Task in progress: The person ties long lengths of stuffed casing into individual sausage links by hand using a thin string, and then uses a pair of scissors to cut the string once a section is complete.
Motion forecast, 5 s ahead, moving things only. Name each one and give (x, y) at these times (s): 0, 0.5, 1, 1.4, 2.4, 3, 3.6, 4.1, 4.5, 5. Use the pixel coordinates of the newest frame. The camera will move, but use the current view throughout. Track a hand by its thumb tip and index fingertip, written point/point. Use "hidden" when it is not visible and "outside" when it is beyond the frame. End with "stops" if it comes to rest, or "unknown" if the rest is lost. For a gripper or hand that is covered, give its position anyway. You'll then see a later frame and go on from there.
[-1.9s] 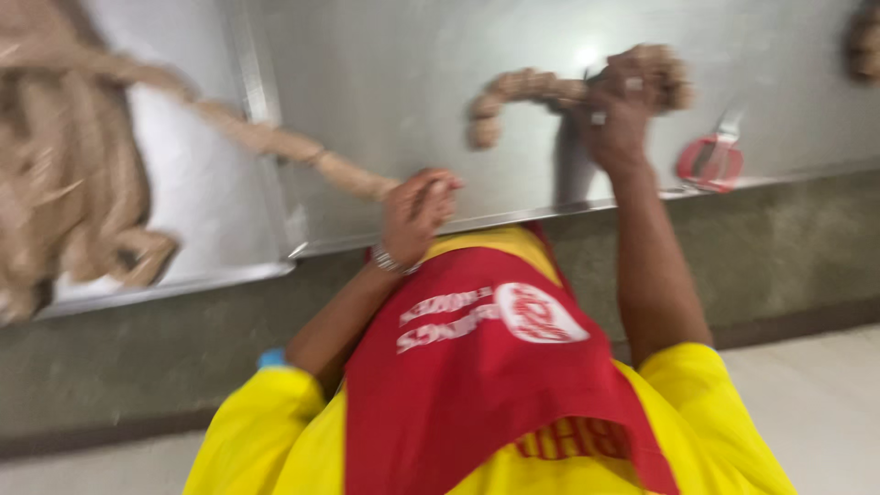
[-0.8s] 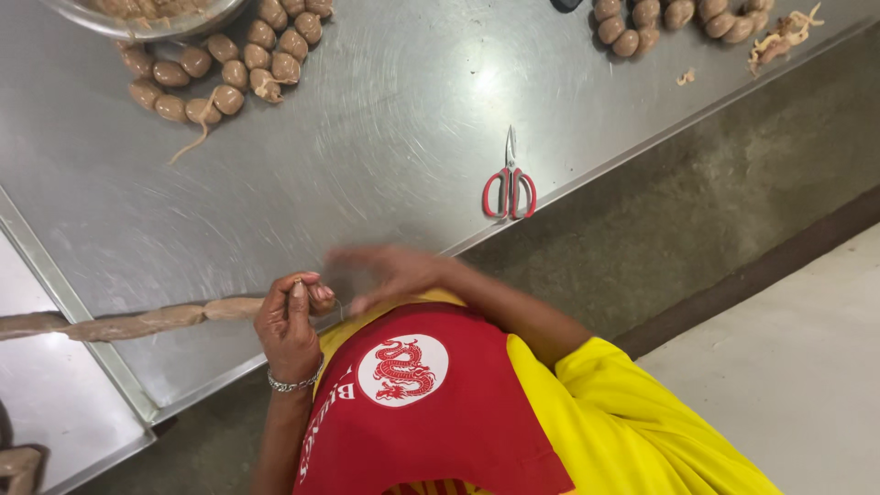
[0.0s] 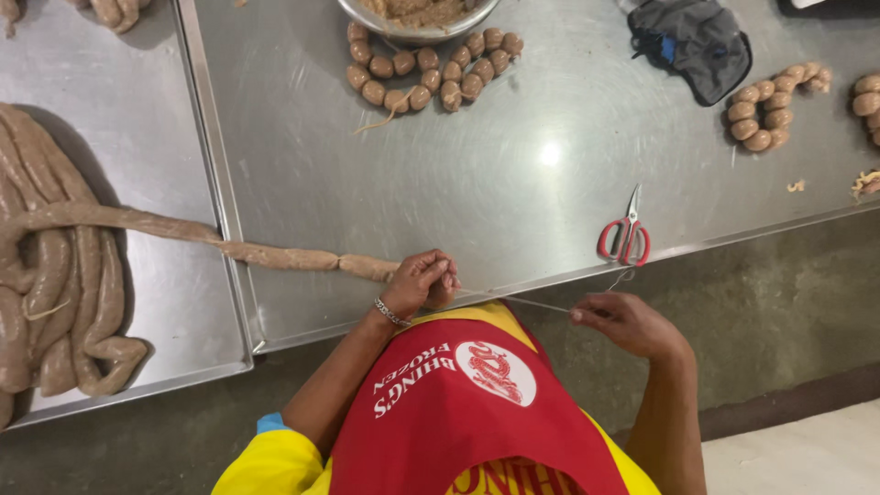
long stuffed sausage casing: (220, 242) (202, 243) (206, 250) (208, 243) (216, 243) (219, 241) (215, 262) (252, 250) (292, 286) (324, 302)
thin white string: (529, 302) (530, 278) (437, 266) (452, 253) (462, 257) (467, 245) (536, 239) (527, 228) stops
left hand: (445, 260)/(452, 270) (433, 252)/(437, 257) (445, 258)/(448, 244) (451, 271)/(445, 242) (468, 271)/(470, 255) (457, 263)/(463, 249) (418, 256)/(420, 238) (349, 268)/(336, 252) (385, 298)/(355, 283) (414, 296)/(401, 301)
right hand: (578, 318)/(577, 318) (570, 275)/(566, 276) (444, 273)/(434, 257) (452, 244)/(459, 243) (459, 248)/(458, 248) (464, 245)/(465, 249) (587, 226)/(584, 231) (442, 295)/(432, 257) (459, 271)/(444, 246) (439, 300)/(425, 250)

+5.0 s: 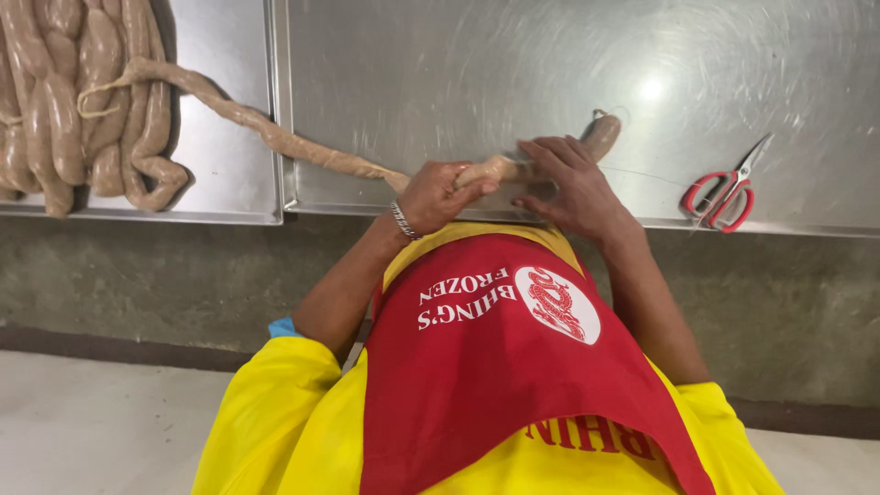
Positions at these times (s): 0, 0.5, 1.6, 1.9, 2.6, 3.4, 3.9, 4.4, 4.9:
long stuffed sausage casing: (392, 179) (419, 183) (461, 196) (465, 205) (454, 194) (471, 169) (450, 165) (443, 165) (441, 172)
thin white string: (639, 173) (639, 173) (639, 173) (639, 173) hidden hidden (769, 289) (658, 191) (632, 178)
left hand: (493, 196)/(473, 197) (491, 192)/(466, 211) (492, 222)/(469, 191) (476, 222)/(453, 208) (456, 206)/(446, 200) (549, 232)/(518, 202) (557, 199)/(536, 161) (599, 153)/(601, 167) (623, 162)/(608, 168)
right hand: (519, 207)/(522, 145) (491, 209)/(481, 180) (543, 205)/(551, 166) (720, 199)/(748, 175) (583, 197)/(594, 162) (622, 235)/(641, 220) outside/(861, 342) (683, 213)/(715, 169) (606, 236)/(610, 185)

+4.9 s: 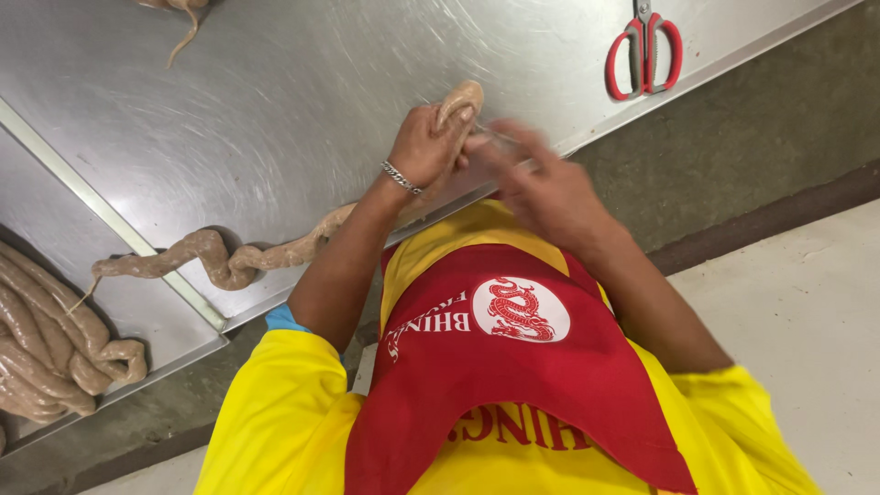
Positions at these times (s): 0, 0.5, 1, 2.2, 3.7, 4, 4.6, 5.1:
long stuffed sausage casing: (305, 247) (296, 250) (300, 259) (291, 243) (294, 248) (297, 254) (313, 238) (320, 235)
thin white string: (492, 135) (551, 194) (602, 194) (668, 179) (591, 168) (551, 188) (578, 192) (612, 198)
left hand: (477, 120)/(472, 127) (461, 109)/(469, 132) (469, 154)/(471, 126) (439, 124)/(450, 153) (418, 130)/(435, 155) (415, 128)/(433, 146) (439, 148)/(448, 154) (449, 135)/(452, 175)
right hand: (502, 204)/(462, 169) (607, 233)/(592, 226) (640, 208)/(637, 217) (782, 182)/(745, 176) (677, 163)/(670, 171) (608, 224)/(608, 222) (453, 133)/(413, 108) (703, 196)/(697, 196)

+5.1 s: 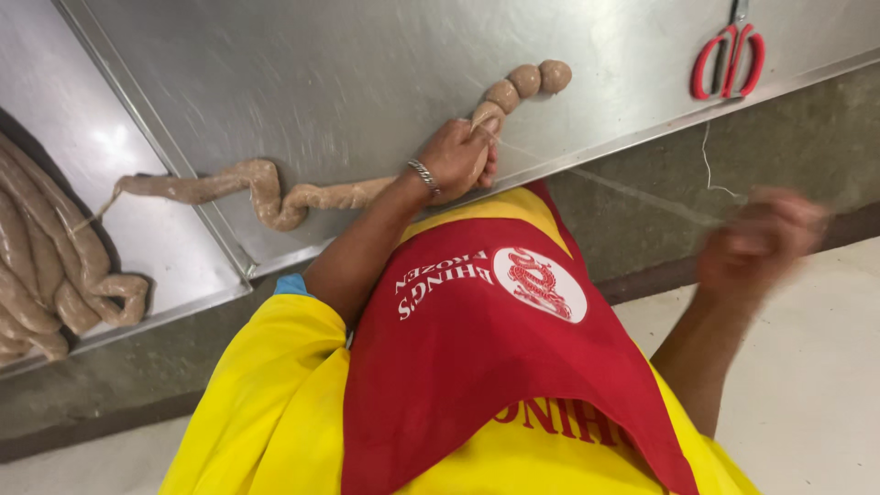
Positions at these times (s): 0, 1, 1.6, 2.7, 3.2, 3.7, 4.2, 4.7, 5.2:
long stuffed sausage casing: (344, 195) (370, 191) (363, 186) (354, 199) (390, 182) (389, 174) (388, 175) (400, 179) (389, 176)
thin white string: (646, 201) hidden hidden (567, 213) (582, 144) hidden hidden hidden (539, 158)
left hand: (493, 119)/(486, 160) (495, 154)/(478, 141) (496, 82)/(509, 100) (471, 97)/(479, 124) (504, 151)/(494, 127) (504, 157)/(483, 118) (487, 114)/(489, 131) (512, 145)/(512, 122) (498, 106)/(491, 143)
right hand: (732, 211)/(727, 210) (556, 125)/(579, 71) unknown

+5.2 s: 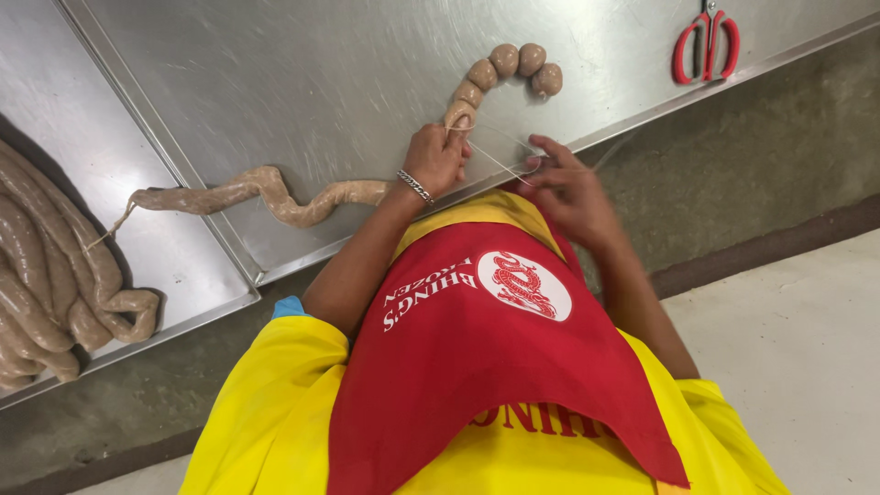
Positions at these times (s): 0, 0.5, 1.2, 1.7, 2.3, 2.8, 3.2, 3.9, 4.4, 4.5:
thin white string: (506, 166) (524, 225) (558, 172) (511, 143) (645, 216) (761, 91) (721, 116) (647, 163) (621, 200) (655, 179)
left hand: (466, 120)/(463, 155) (447, 140)/(458, 155) (456, 141)/(466, 155) (468, 137)/(475, 132) (446, 115)/(449, 120) (465, 121)/(474, 131) (440, 108)/(467, 120) (439, 116)/(448, 122) (448, 118)/(456, 129) (450, 121)/(460, 133)
right hand: (551, 191)/(540, 174) (618, 277)/(610, 273) (582, 182)/(605, 138) (519, 180)/(502, 140) (638, 255)/(635, 252) (641, 62)/(657, 18) (505, 114)/(470, 63) (634, 212)/(631, 219) (663, 217)/(663, 230) (711, 173)/(703, 181)

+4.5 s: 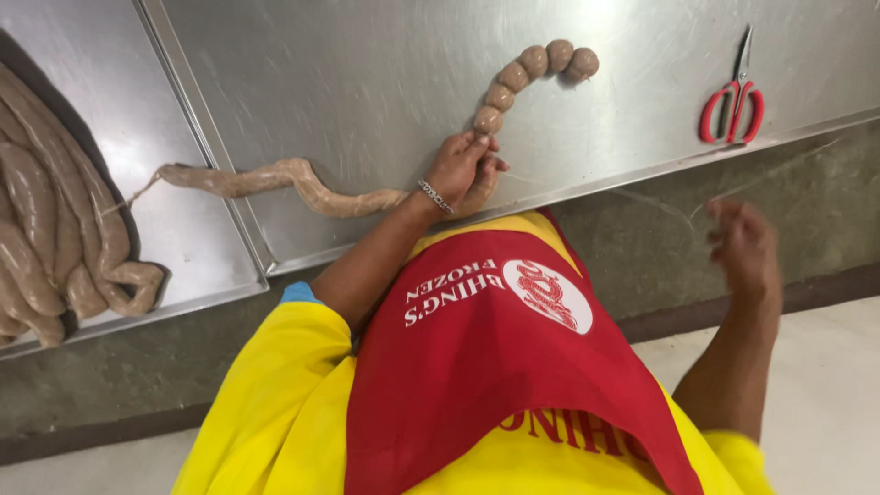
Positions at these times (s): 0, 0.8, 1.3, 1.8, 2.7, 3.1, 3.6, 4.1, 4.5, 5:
long stuffed sausage casing: (395, 199) (401, 183) (395, 189) (385, 199) (417, 165) (506, 139) (523, 154) (513, 169) (492, 165) (480, 169)
thin white string: (667, 209) (484, 133) (559, 233) (617, 227) hidden hidden hidden hidden hidden (703, 187)
left hand: (483, 128)/(491, 141) (481, 104)/(503, 117) (483, 117)/(492, 128) (480, 136)/(483, 140) (468, 173)/(441, 144) (446, 175)/(432, 143) (493, 184)/(470, 161) (472, 201)/(449, 189) (451, 208)/(426, 200) (377, 180)/(369, 188)
right hand: (720, 209)/(711, 216) (556, 208)/(540, 198) (619, 258)/(611, 255) (680, 227)/(679, 239) (579, 62)/(572, 24) (504, 170)/(500, 127) (539, 166)/(557, 138) (572, 193)/(604, 164) (571, 214)/(570, 200) (773, 206)/(759, 221)

